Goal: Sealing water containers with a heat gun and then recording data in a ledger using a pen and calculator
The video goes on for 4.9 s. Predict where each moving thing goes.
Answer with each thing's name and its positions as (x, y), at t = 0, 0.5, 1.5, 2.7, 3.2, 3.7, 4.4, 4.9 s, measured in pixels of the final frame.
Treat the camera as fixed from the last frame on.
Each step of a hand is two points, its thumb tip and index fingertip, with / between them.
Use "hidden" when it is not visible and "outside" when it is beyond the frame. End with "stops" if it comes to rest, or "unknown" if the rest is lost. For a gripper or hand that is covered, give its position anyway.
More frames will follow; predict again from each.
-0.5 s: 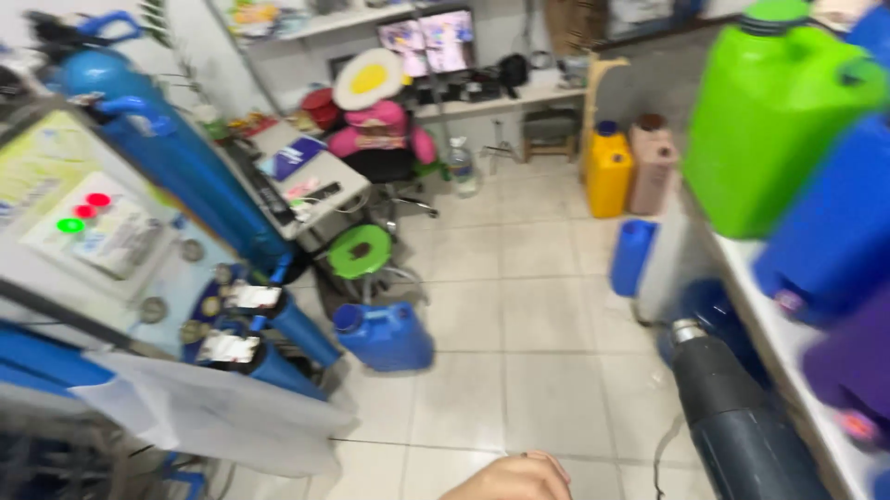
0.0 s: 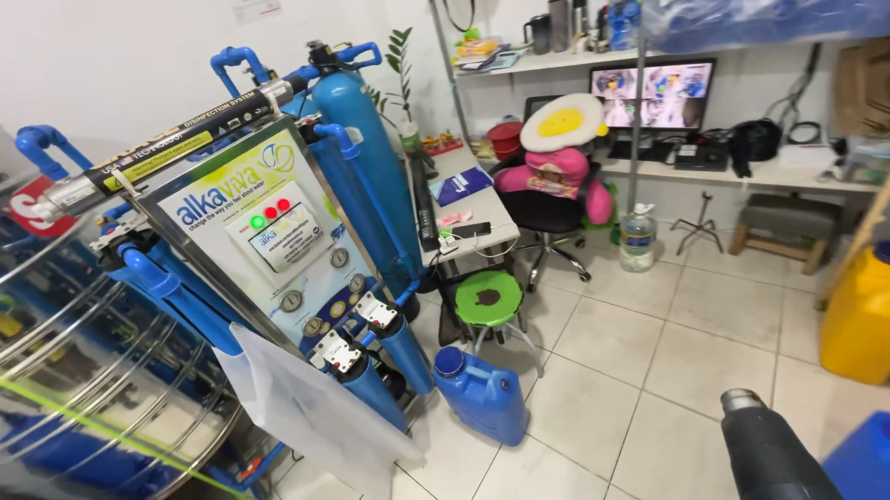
black heat gun: hidden (767, 290) outside outside outside stops

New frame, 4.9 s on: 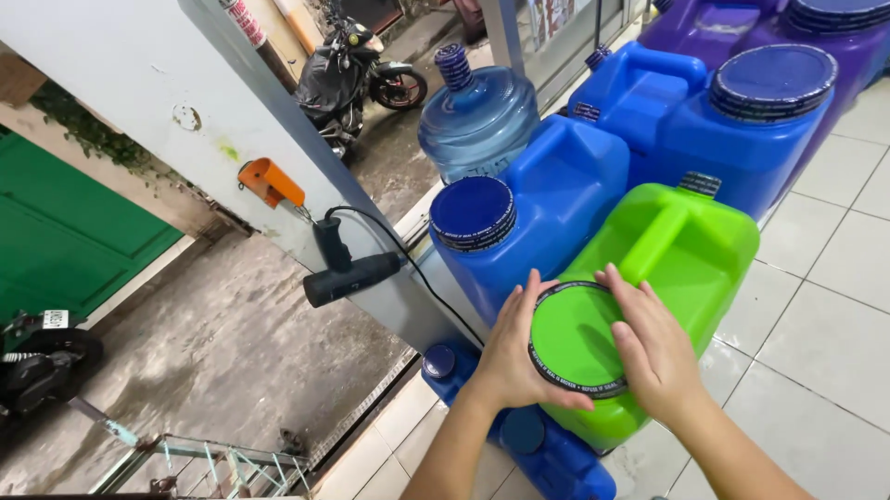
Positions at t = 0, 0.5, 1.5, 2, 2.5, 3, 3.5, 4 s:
left hand: (590, 407)/(533, 273) (487, 358)/(481, 261) outside outside outside outside outside outside
right hand: (619, 326)/(610, 272) (727, 379)/(702, 267) outside outside outside outside outside outside

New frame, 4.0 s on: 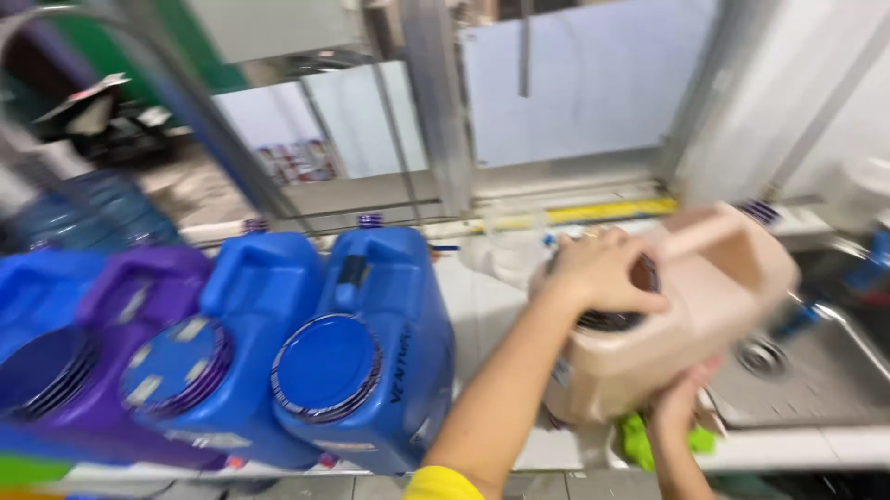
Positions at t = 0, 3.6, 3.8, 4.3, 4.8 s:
right hand: (714, 364)/(690, 340) outside outside unknown

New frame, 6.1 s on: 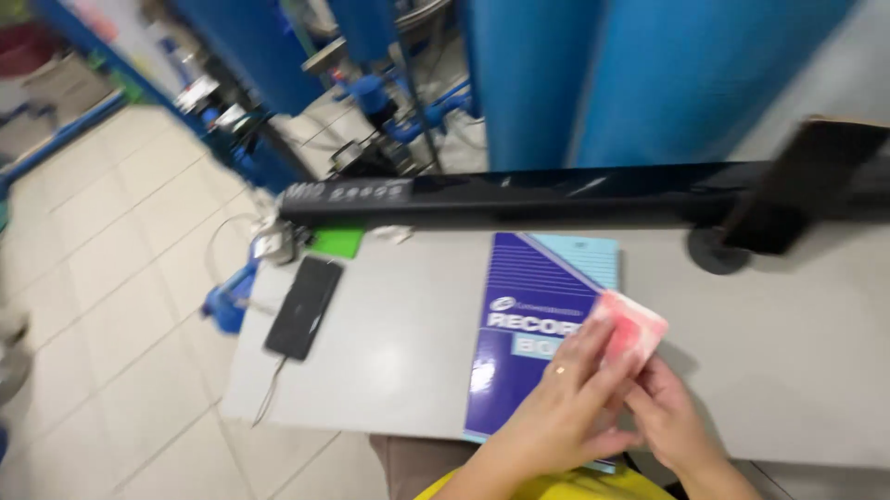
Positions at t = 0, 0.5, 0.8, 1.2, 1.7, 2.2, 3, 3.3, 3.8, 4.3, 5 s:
pink 50-peso banknote: (626, 333) outside outside outside outside outside outside outside outside outside outside
red bucket lid: outside outside outside outside outside outside (802, 414) stops
left hand: (631, 428)/(624, 347) (549, 428)/(560, 391) unknown
right hand: (617, 375)/(611, 343) outside outside outside outside outside outside outside outside outside outside

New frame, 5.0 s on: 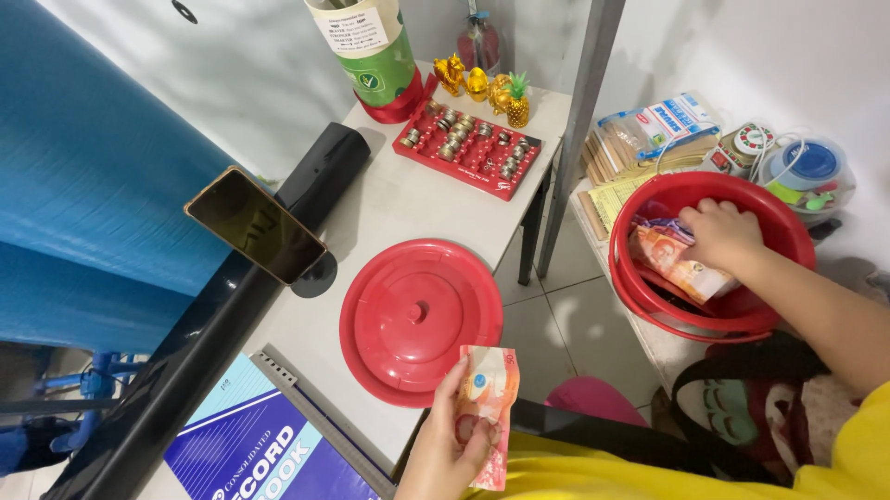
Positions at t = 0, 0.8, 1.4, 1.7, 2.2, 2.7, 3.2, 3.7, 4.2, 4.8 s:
pink 50-peso banknote: (487, 412) (543, 404) (668, 275) (679, 259) (664, 257) (666, 247) hidden hidden hidden hidden
bundle of banknotes: (677, 254) (702, 274) (702, 274) (702, 274) (664, 274) (669, 263) (673, 251) (663, 256) (665, 257) (670, 258)
left hand: (481, 430)/(465, 358) (531, 435)/(531, 383) (541, 447)/(520, 400) (508, 440)/(474, 388) (500, 442)/(464, 391) (498, 441)/(465, 390) (499, 441)/(469, 391) stops
right hand: (678, 259)/(685, 225) (554, 415)/(501, 339) (646, 268)/(631, 272) (676, 245)/(679, 242) (671, 246)/(660, 242) (660, 279)/(662, 270) (677, 250)/(692, 222) (644, 271)/(672, 225) (676, 242)/(671, 243) (683, 237)/(658, 214)

